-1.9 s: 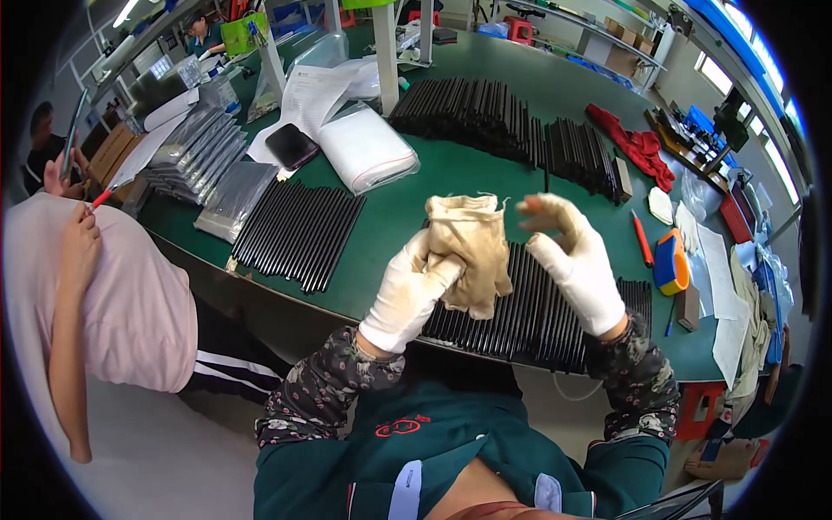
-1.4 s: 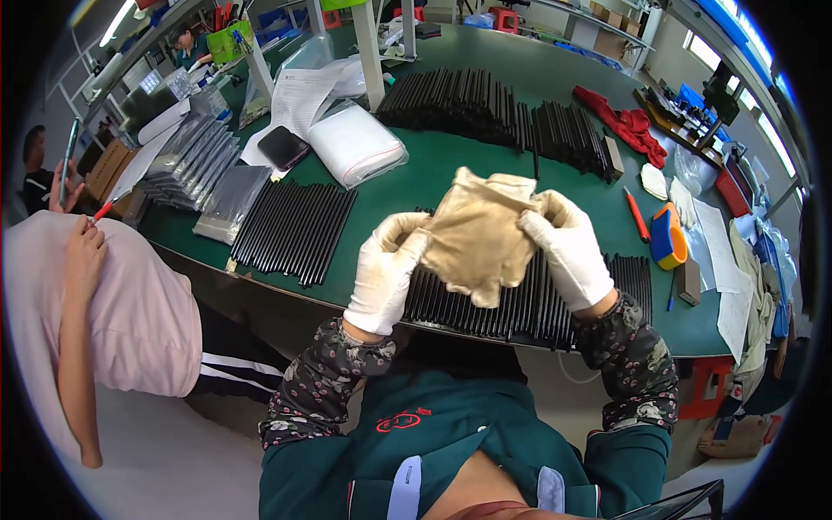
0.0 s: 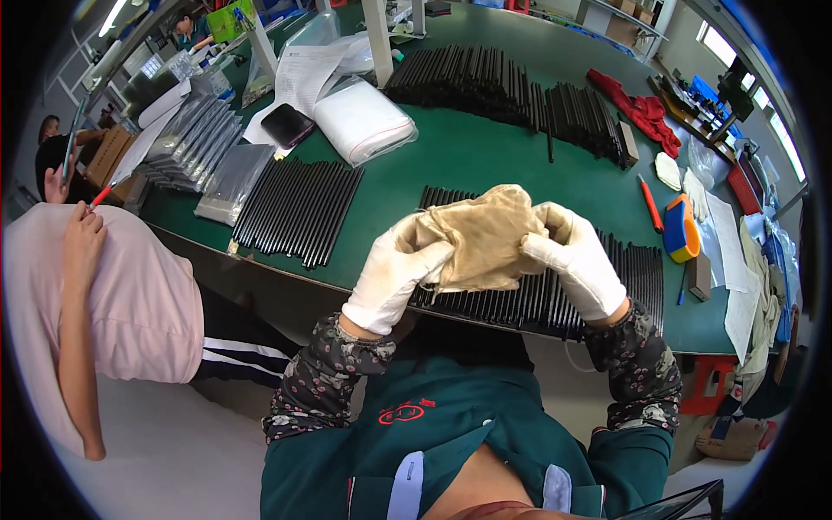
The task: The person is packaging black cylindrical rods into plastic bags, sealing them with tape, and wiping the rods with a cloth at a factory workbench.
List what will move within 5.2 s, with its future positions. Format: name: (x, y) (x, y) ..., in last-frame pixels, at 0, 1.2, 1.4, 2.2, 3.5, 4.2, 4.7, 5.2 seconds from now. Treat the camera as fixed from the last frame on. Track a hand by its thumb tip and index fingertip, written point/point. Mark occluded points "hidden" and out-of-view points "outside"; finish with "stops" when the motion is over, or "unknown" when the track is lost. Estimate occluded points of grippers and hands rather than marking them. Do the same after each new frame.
beige wiping cloth: (484, 240) (409, 248) (446, 166) (404, 241) (402, 262) (403, 226) (409, 188) (422, 199)
row of black rods: (536, 289) (536, 289) (521, 286) (528, 254) (523, 259) (509, 303) (502, 297) (503, 294)
left hand: (447, 240)/(454, 212) (447, 319)/(455, 301) (447, 316)/(456, 297) (445, 322)/(451, 307) (429, 342)/(457, 305) (427, 340)/(458, 306) (419, 334)/(447, 300) (421, 329)/(449, 301)
right hand: (519, 242)/(511, 225) (421, 229)/(416, 226) (444, 166)/(447, 170) (418, 229)/(405, 225) (410, 238)/(408, 233) (414, 230)/(405, 231) (408, 194)/(408, 192) (425, 211)/(417, 197)

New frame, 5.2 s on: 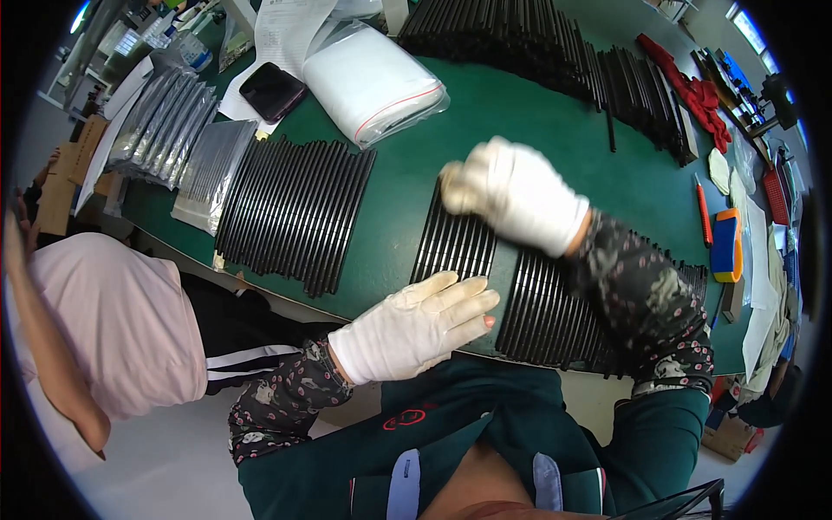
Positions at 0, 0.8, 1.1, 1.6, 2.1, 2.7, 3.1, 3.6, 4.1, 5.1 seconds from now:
beige wiping cloth: (458, 188) (581, 155) (529, 217) (478, 245) (494, 197) (503, 154) (572, 137) (616, 175) (525, 187) (558, 177)
row of black rods: (536, 286) (556, 269) (543, 286) (541, 299) (528, 283) (511, 258) (513, 262) (539, 265) (520, 266) (533, 267)
left hand: (452, 349)/(486, 321) (508, 396)/(560, 352) (487, 396)/(537, 357) (483, 398)/(537, 362) (481, 375)/(524, 353) (468, 383)/(515, 353) (471, 384)/(510, 334) (495, 389)/(537, 336) (497, 391)/(543, 356) (514, 400)/(562, 365)
right hand: (461, 204)/(452, 186) (586, 168)/(587, 145) (533, 234)/(528, 225) (479, 254)/(483, 247) (488, 211)/(488, 188) (496, 158)/(501, 146) (568, 139)/(571, 126) (611, 182)/(614, 164) (518, 183)/(521, 182) (546, 183)/(556, 175)

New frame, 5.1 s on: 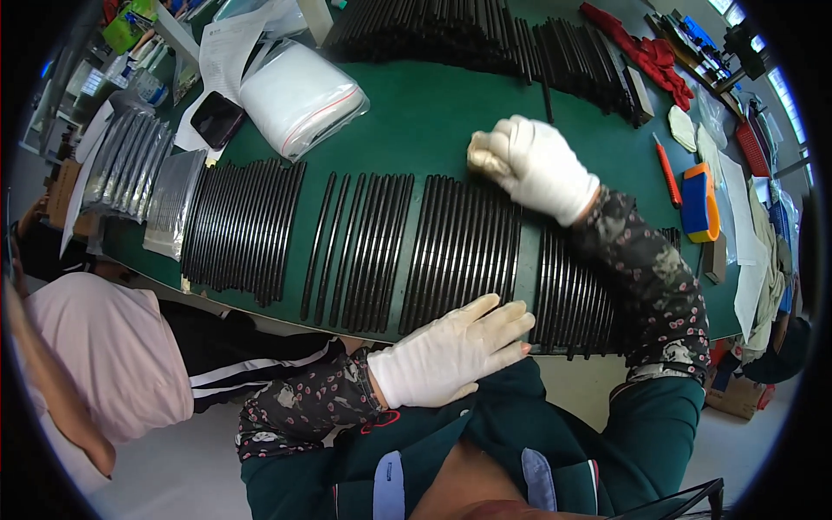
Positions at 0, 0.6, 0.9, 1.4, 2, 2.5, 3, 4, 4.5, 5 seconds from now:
beige wiping cloth: (486, 157) (499, 158) (468, 220) (500, 156) (583, 145) (501, 267) (506, 174) (592, 167) (542, 204) (529, 216)
row of black rods: (478, 253) (484, 258) (465, 267) (471, 253) (476, 261) (466, 257) (487, 261) (504, 246) (509, 267) (496, 263)
left hand: (478, 391)/(523, 351) (482, 386)/(522, 351) (457, 373)/(495, 333) (455, 376)/(494, 331) (553, 386)/(601, 339) (500, 389)/(541, 343) (508, 385)/(551, 344) (534, 374)/(561, 303) (539, 393)/(580, 340) (546, 392)/(593, 341)
right hand: (473, 166)/(484, 156) (494, 165)/(500, 152) (466, 238)/(466, 215) (498, 162)/(503, 148) (580, 149)/(585, 135) (513, 285)/(511, 275) (500, 185)/(508, 177) (588, 176)/(598, 160) (540, 214)/(544, 203) (524, 229)/(527, 216)

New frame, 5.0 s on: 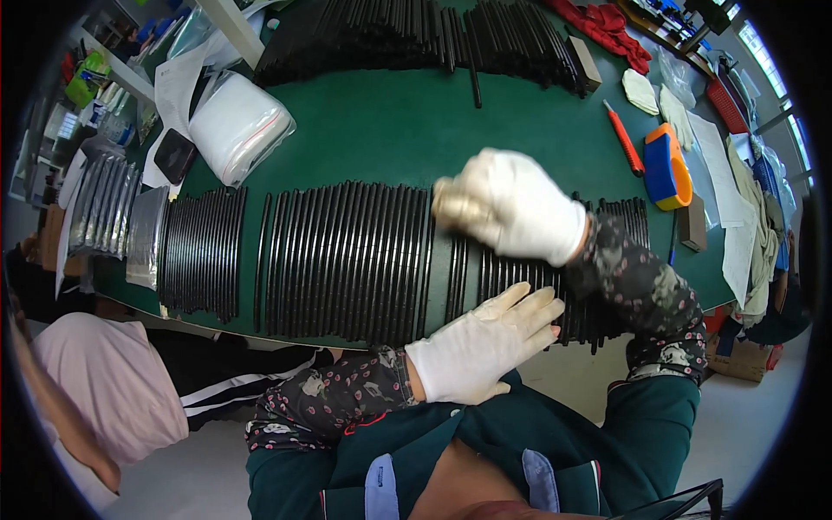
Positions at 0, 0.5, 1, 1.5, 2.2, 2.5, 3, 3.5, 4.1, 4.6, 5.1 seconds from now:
beige wiping cloth: (456, 208) (436, 199) (590, 148) (622, 171) (491, 213) (470, 250) (489, 158) (589, 121) (591, 252) (533, 299) (539, 170)
row of black rods: (435, 260) (422, 265) (448, 262) (470, 259) (453, 259) (442, 261) (451, 259) (479, 265) (479, 264) (466, 262) (473, 261)
left hand: (510, 387)/(555, 330) (512, 391)/(556, 332) (523, 389)/(570, 324) (525, 370)/(557, 309) (518, 380)/(553, 340) (517, 380)/(557, 341) (518, 375)/(557, 337) (571, 392)/(620, 337) (553, 394)/(601, 348) (542, 396)/(587, 351) (540, 390)/(588, 347)
right hand: (453, 223)/(454, 209) (433, 218)/(439, 197) (586, 154)/(593, 137) (619, 179)/(627, 165) (487, 224)/(488, 221) (466, 266)/(471, 251) (479, 164)/(486, 156) (582, 130)/(588, 115) (585, 265)/(594, 252) (531, 287)/(541, 274) (533, 178)/(538, 163)

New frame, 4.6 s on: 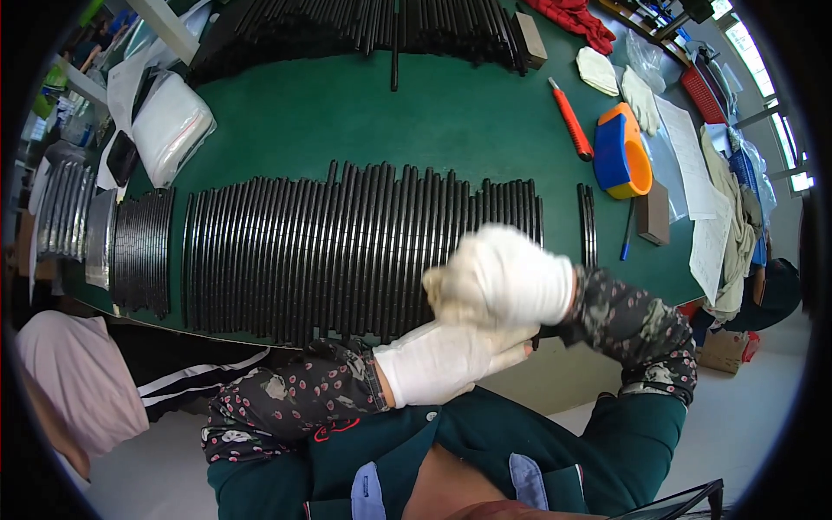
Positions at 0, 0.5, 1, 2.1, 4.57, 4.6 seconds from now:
beige wiping cloth: (450, 292) (459, 154) (528, 124) (531, 139) (522, 312) (537, 269)
row of black rods: (374, 253) (381, 253) (390, 256) (396, 244) (415, 290) (410, 291)
left hand: (472, 394)/(521, 349) (468, 388)/(521, 345) (478, 378)/(526, 342) (506, 364)/(553, 332) (534, 240)/(564, 218) (533, 239)/(564, 217)
right hand: (447, 280)/(460, 266) (451, 163)/(458, 147) (529, 137)/(534, 119) (527, 144)/(533, 131) (526, 337)/(523, 320) (533, 302)/(533, 280)

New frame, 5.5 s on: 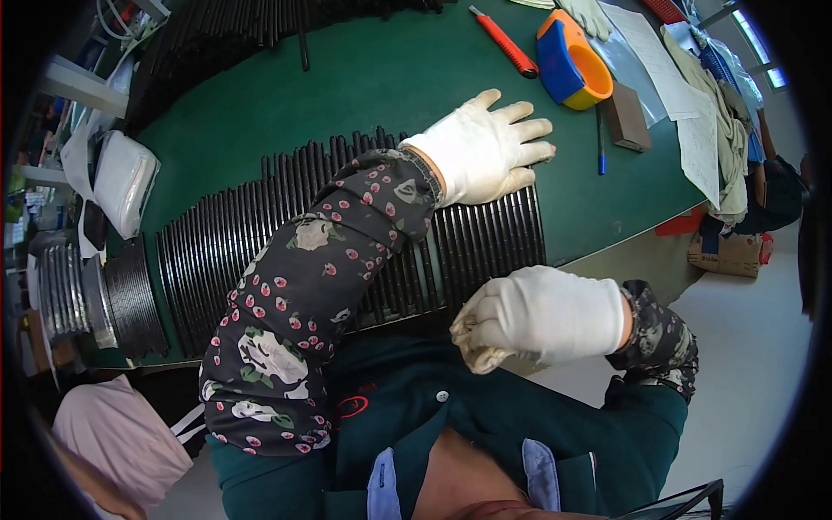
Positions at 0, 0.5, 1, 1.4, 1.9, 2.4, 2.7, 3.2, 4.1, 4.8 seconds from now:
beige wiping cloth: (478, 338) (553, 216) (422, 342) (371, 291) (392, 321) (339, 202) (313, 284) (316, 314) (269, 238) (223, 343)
row of black rods: (387, 266) (354, 258) (351, 260) (333, 270) (346, 266) (314, 260) (292, 268) (304, 253) (282, 276) hidden
left hand: (526, 177)/(544, 145) (479, 144)/(525, 95) (462, 170)/(493, 133) (462, 168)/(491, 131) (471, 167)/(498, 128) (383, 165)/(406, 114) (388, 158)/(409, 113) (404, 157)/(423, 113) (313, 187)/(330, 132) unknown
right hand: (492, 350)/(479, 337) (557, 251)/(554, 213) (437, 349)/(426, 334) (401, 314)/(375, 289) (402, 349)/(393, 329) (353, 220)/(341, 197) (336, 328)/(326, 309) (316, 350)/(327, 329) (278, 260)/(266, 234) (236, 368)/(229, 347)

